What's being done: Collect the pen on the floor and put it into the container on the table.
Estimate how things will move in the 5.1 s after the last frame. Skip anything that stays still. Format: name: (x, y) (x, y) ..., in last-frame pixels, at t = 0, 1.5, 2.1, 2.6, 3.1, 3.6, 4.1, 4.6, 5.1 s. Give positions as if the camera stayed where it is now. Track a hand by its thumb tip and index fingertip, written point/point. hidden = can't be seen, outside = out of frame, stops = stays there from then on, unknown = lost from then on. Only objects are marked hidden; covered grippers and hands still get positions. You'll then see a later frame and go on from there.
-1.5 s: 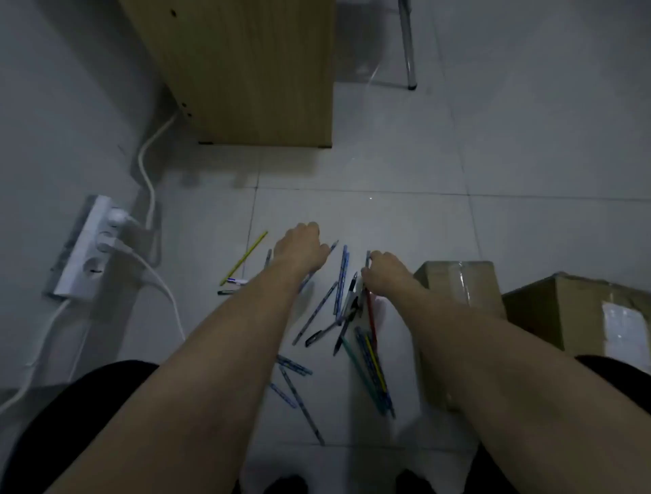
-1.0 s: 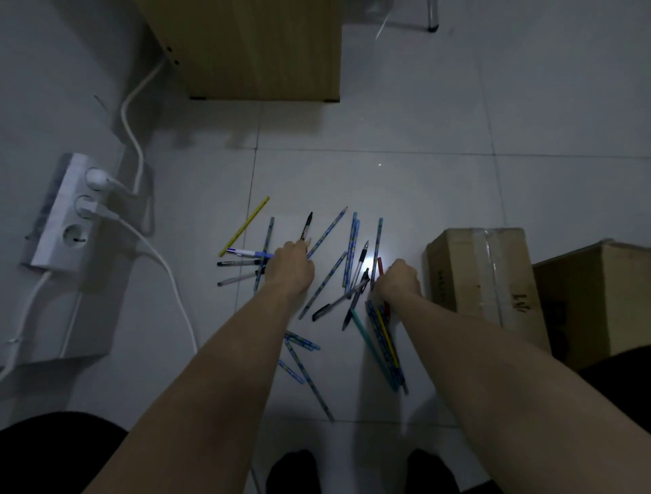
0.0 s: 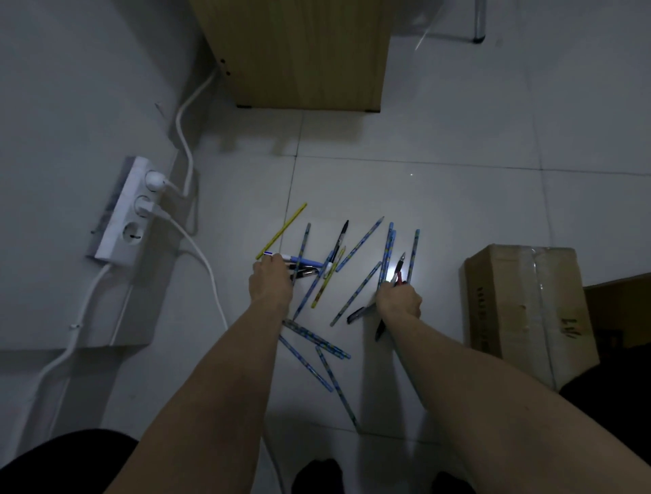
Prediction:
bunch of black and blue pens: (293, 269) (291, 284) (323, 255) (326, 249) (334, 233) (344, 232) (332, 242) (308, 245) (312, 247)
bunch of red and black pens: (393, 285) (400, 278) (396, 281) (397, 285) (398, 266) (399, 268) (395, 254) (360, 251) (372, 254)
left hand: (280, 276)/(277, 263) (289, 300)/(282, 303) (324, 258)/(323, 267) (326, 255)/(325, 263) (334, 243)/(330, 249) (342, 239)/(336, 247) (335, 244)/(331, 251) (295, 256)/(295, 255) (319, 250)/(302, 258)
right hand: (389, 284)/(392, 295) (406, 283)/(407, 283) (388, 285)/(399, 289) (389, 289)/(398, 293) (393, 271)/(402, 273) (387, 275)/(396, 281) (397, 263)/(398, 261) (363, 261)/(363, 258) (371, 264)/(376, 262)

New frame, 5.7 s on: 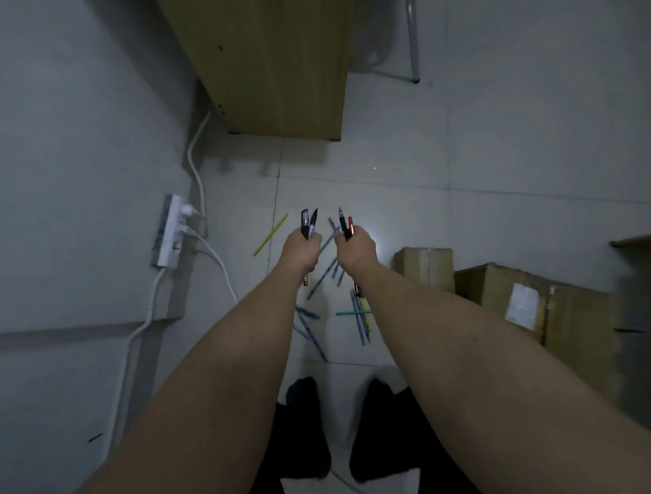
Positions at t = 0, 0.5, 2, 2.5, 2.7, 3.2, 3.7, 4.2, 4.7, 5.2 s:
bunch of black and blue pens: (307, 229) outside outside outside outside outside outside outside outside outside
bunch of red and black pens: (347, 229) outside outside outside outside outside outside outside outside outside
left hand: (317, 236)/(315, 243) outside outside outside outside outside outside outside outside outside
right hand: (339, 231)/(341, 240) outside outside outside outside outside outside outside outside outside

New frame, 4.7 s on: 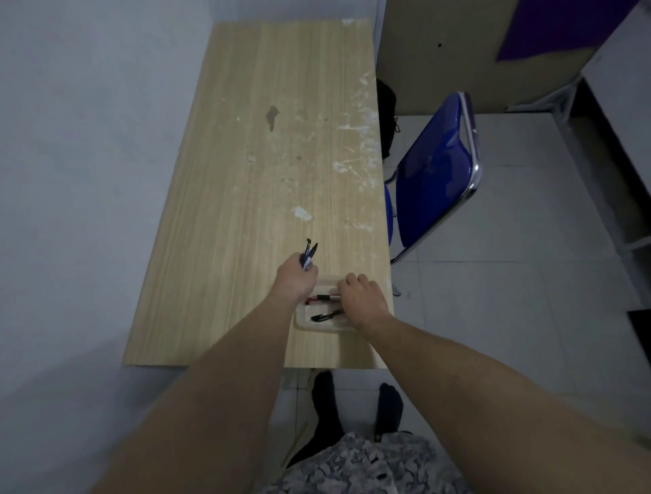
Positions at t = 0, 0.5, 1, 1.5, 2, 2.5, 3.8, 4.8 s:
bunch of black and blue pens: (307, 258) (354, 277) (355, 310) (355, 306) (349, 305) (349, 305) hidden hidden
bunch of red and black pens: (325, 307) (353, 297) (353, 297) (353, 297) (353, 297) (353, 297) hidden hidden
left hand: (312, 264)/(312, 267) (352, 283)/(352, 278) (347, 318)/(347, 307) (349, 294)/(342, 295) (361, 324)/(352, 321) outside outside outside
right hand: (350, 295)/(344, 286) (372, 321)/(377, 311) (371, 322)/(374, 316) (380, 298)/(387, 287) (391, 335)/(388, 320) outside outside outside

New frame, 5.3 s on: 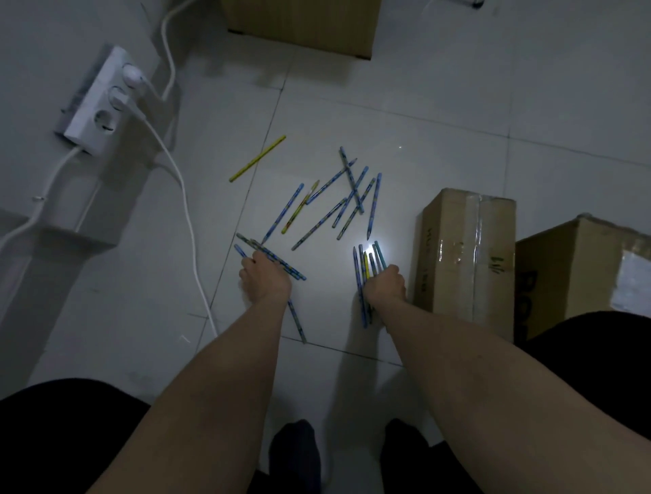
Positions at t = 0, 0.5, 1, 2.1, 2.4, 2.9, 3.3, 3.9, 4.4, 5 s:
bunch of blue and yellow pencils: (273, 260) (273, 260) (264, 267) (271, 266) (262, 257) (265, 257) (262, 260) (284, 254) (302, 205) (305, 190)
bunch of teal, blue and yellow pencils: (371, 271) (374, 267) (370, 263) (354, 250) (340, 248) (332, 253) (339, 245) (343, 230) (358, 188) (369, 192)
left hand: (274, 262)/(263, 260) (258, 276)/(247, 267) (268, 283)/(260, 284) (274, 276)/(270, 281) (268, 264)/(266, 268) (285, 260)/(270, 267) (277, 275)/(266, 279) (279, 271)/(277, 275) (309, 208)/(306, 225) (311, 201)/(310, 216)
right hand: (373, 281)/(384, 276) (381, 268)/(387, 269) (368, 275)/(371, 279) (352, 261)/(359, 266) (337, 263)/(347, 265) (332, 267)/(342, 271) (335, 258)/(343, 264) (342, 249)/(347, 248) (345, 208)/(348, 216) (357, 211)/(357, 220)

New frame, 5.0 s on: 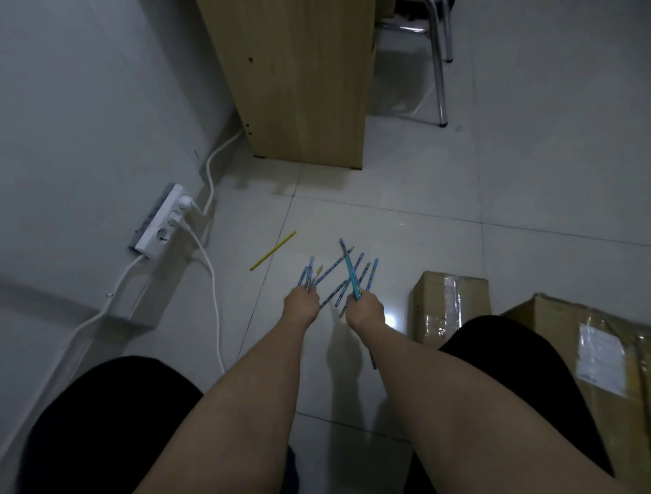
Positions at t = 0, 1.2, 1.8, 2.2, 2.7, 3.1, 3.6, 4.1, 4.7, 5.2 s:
bunch of blue and yellow pencils: (309, 278) (289, 275) (275, 256) (273, 244) (286, 229) outside hidden outside outside outside
bunch of teal, blue and yellow pencils: (354, 283) (313, 275) (303, 273) (316, 266) (331, 221) outside hidden outside outside outside
left hand: (313, 288)/(314, 299) (296, 294)/(290, 293) (273, 263)/(271, 264) (274, 258)/(268, 256) (289, 239)/(289, 256) outside unknown
right hand: (351, 294)/(352, 301) (310, 287)/(314, 293) (299, 287)/(305, 292) (312, 274)/(316, 279) (324, 240)/(319, 247) outside unknown

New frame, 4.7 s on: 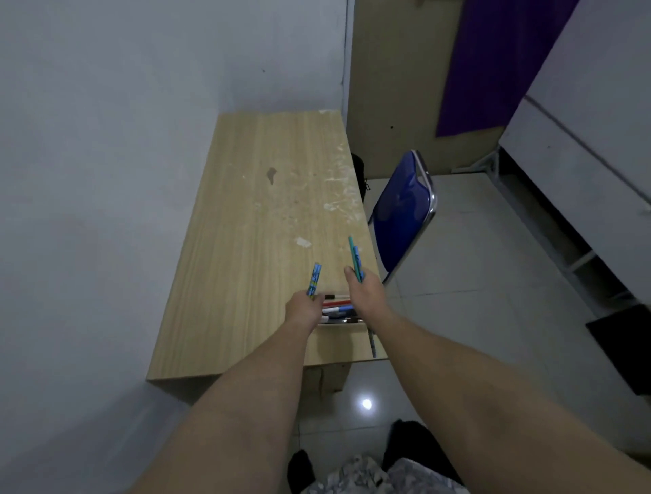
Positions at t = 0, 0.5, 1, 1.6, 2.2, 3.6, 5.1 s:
bunch of blue and yellow pencils: (313, 283) (301, 278) (291, 298) (278, 292) (320, 252) (352, 304) (341, 316)
bunch of teal, blue and yellow pencils: (357, 264) (329, 249) (323, 293) (319, 303) (340, 305) stops
left hand: (321, 293)/(317, 303) (313, 288)/(306, 295) (304, 297)/(304, 308) (289, 292)/(290, 302) (327, 257)/(323, 264) (344, 318)/(344, 309) (335, 324)/(315, 299)
right hand: (347, 267)/(351, 286) (323, 252)/(330, 263) (331, 302)/(328, 295) (333, 312)/(333, 293) (363, 295)/(366, 280) (373, 301)/(376, 294) (362, 325)/(372, 306)

